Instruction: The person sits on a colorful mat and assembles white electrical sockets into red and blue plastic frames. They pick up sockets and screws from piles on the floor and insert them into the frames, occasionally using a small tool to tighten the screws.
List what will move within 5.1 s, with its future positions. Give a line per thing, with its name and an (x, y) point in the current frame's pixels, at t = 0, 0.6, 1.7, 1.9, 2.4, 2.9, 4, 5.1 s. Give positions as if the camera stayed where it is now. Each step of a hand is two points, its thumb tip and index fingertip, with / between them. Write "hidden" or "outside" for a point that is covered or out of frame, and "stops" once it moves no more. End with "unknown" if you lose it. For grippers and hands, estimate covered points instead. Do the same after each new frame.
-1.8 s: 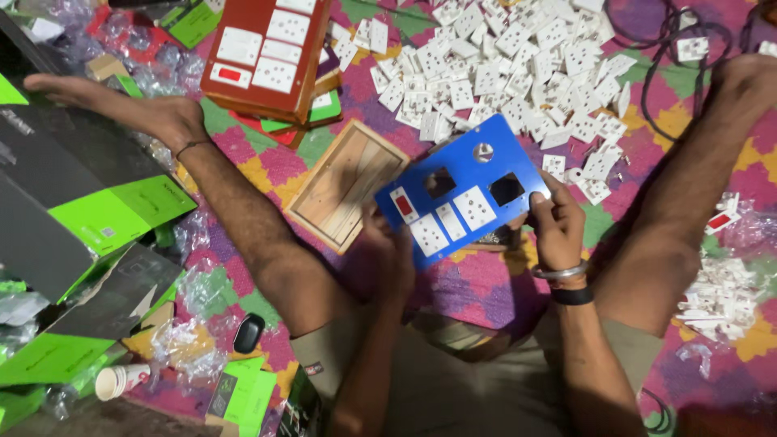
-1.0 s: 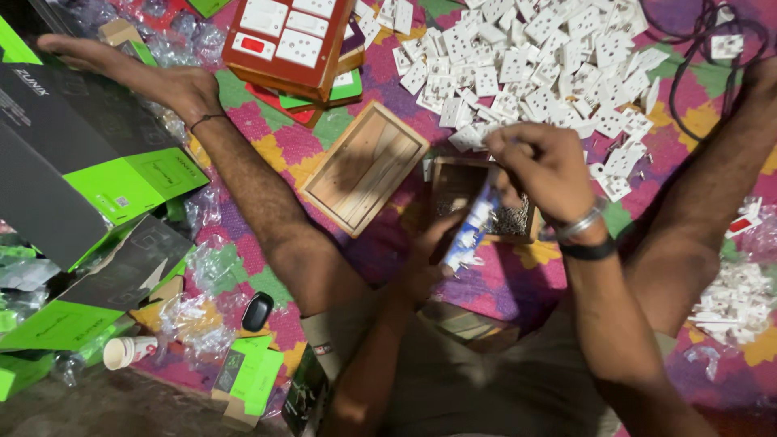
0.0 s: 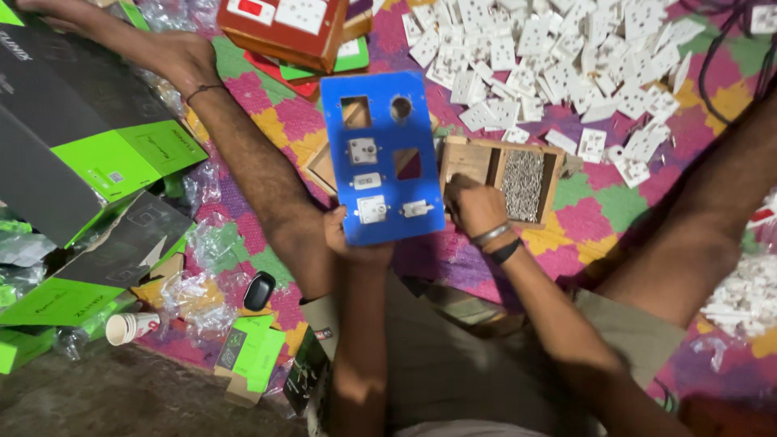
blue switchboard plate with white sockets: (382, 158) (423, 160) (453, 176) (454, 176) (453, 178) (454, 178) (364, 161) (464, 189)
left hand: (336, 209)/(359, 175) (375, 203)/(395, 188) (404, 215)/(422, 168) (403, 215)/(422, 167) (405, 216)/(424, 169) (404, 213)/(422, 170) (326, 214)/(348, 181) (422, 221)/(443, 179)
right hand: (450, 197)/(449, 195) (479, 179)/(478, 171) (462, 169)/(462, 171) (463, 171)/(466, 171) (479, 171)/(470, 173) (479, 189)/(464, 182) (470, 195)/(471, 188) (462, 178)/(460, 168)

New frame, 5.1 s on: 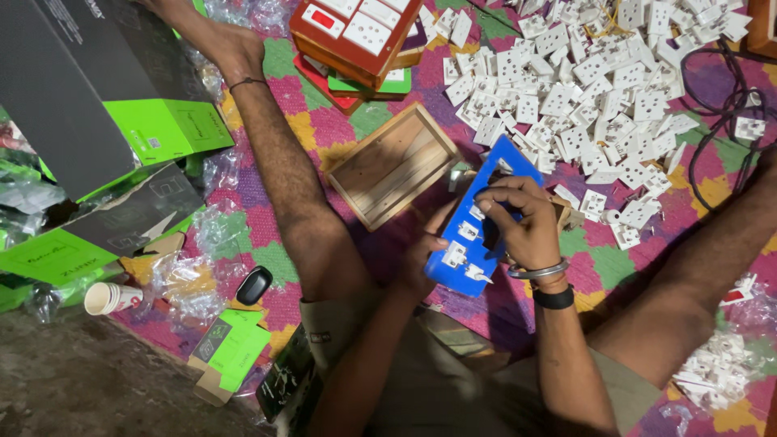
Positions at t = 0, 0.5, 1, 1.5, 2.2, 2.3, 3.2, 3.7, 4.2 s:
blue switchboard plate with white sockets: (483, 216) (486, 220) (488, 225) (490, 228) (488, 231) (489, 232) stops
left hand: (440, 239)/(464, 204) (441, 244)/(471, 202) (445, 247)/(476, 208) (448, 245)/(474, 215) (448, 246)/(476, 216) (449, 246)/(476, 215) (458, 250)/(484, 217) (460, 252)/(487, 218) (459, 259)/(487, 219)
right hand: (484, 206)/(484, 195) (486, 210)/(489, 203) (488, 211)/(496, 209) (503, 207)/(499, 198) (503, 218)/(498, 211) (502, 219)/(499, 211) (499, 223)/(498, 215) (498, 224)/(502, 218) (506, 214)/(509, 215)

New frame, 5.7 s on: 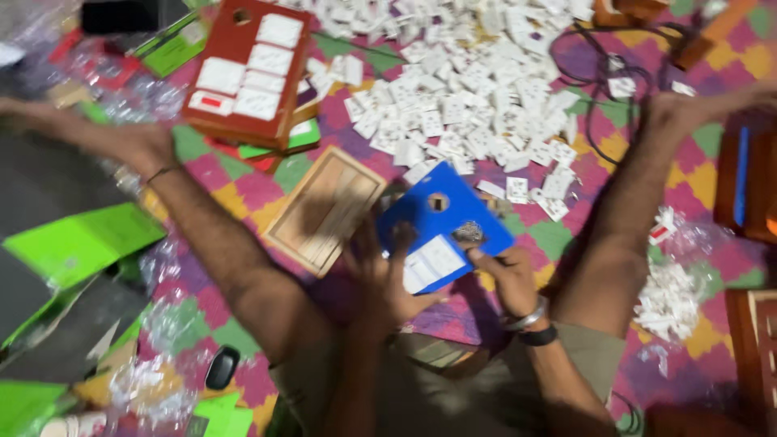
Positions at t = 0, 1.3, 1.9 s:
blue switchboard plate with white sockets: (442, 228) (412, 222) (381, 229)
left hand: (447, 294)/(402, 222) (339, 233)/(325, 209) (295, 247)/(320, 223)
right hand: (473, 252)/(464, 245) (470, 214)/(456, 214) (449, 216)/(434, 219)

